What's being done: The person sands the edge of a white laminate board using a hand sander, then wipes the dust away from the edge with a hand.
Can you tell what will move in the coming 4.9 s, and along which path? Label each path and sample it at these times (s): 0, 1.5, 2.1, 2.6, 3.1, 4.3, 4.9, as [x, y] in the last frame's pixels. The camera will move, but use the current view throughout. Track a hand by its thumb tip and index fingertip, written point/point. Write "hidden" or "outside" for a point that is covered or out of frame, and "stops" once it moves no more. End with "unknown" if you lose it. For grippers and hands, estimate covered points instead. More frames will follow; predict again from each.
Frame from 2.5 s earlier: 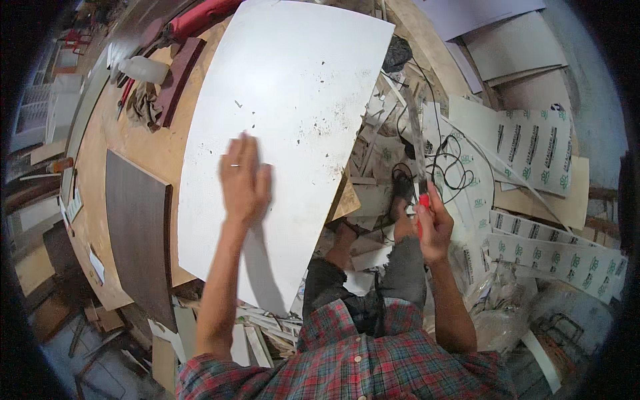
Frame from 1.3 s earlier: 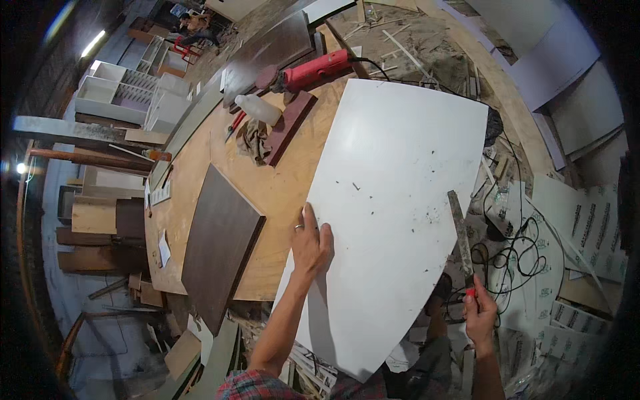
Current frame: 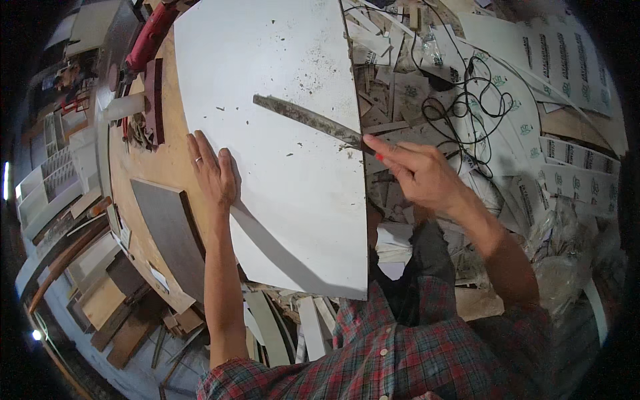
metal file with red handle: [325, 126] [369, 136] [365, 32] [471, 83] [381, 166] [380, 183] [340, 213]
left hand: [223, 150]/[199, 134] [218, 150]/[196, 133] [222, 153]/[197, 135] [375, 104]/[345, 60] [263, 211]/[240, 183] [244, 204]/[219, 182] [243, 204]/[219, 182]
right hand: [401, 163]/[380, 137] [419, 182]/[406, 152] [419, 71]/[401, 52] [492, 127]/[485, 104] [440, 214]/[426, 192] [417, 224]/[410, 205] [406, 247]/[393, 231]

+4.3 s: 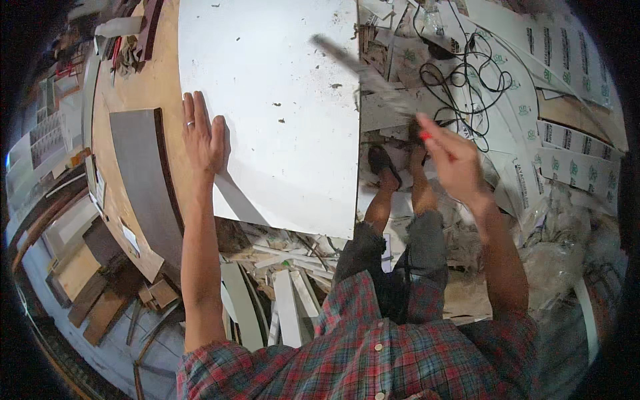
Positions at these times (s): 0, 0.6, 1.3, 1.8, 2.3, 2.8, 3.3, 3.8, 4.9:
metal file with red handle: [378, 86] [329, 123] [324, 150] [369, 167] [331, 192] [345, 177] [352, 181] [357, 195] [340, 193]
left hand: [221, 117]/[198, 93] [220, 116]/[198, 93] [219, 114]/[196, 92] [219, 112]/[197, 91] [219, 112]/[196, 91] [219, 127]/[195, 108] [223, 122]/[201, 98] [220, 116]/[195, 92] [222, 116]/[209, 93]
right hand: [421, 140]/[413, 113] [406, 173]/[392, 146] [399, 195]/[384, 172] [408, 212]/[400, 185] [390, 226]/[376, 207] [404, 212]/[393, 195] [397, 222]/[391, 202] [392, 239]/[389, 221] [382, 240]/[376, 223]

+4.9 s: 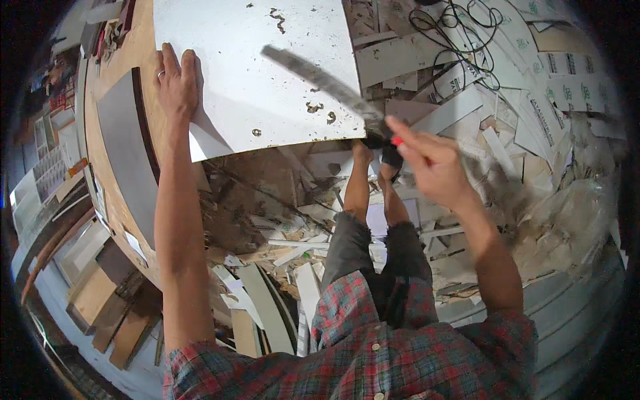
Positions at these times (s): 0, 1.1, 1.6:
metal file with red handle: [338, 91] [329, 114] [470, 160]
left hand: [195, 57]/[182, 41] [193, 61]/[180, 41] [304, 18]/outside
right hand: [411, 152]/[396, 122] [398, 175]/[385, 147] [481, 220]/[479, 196]

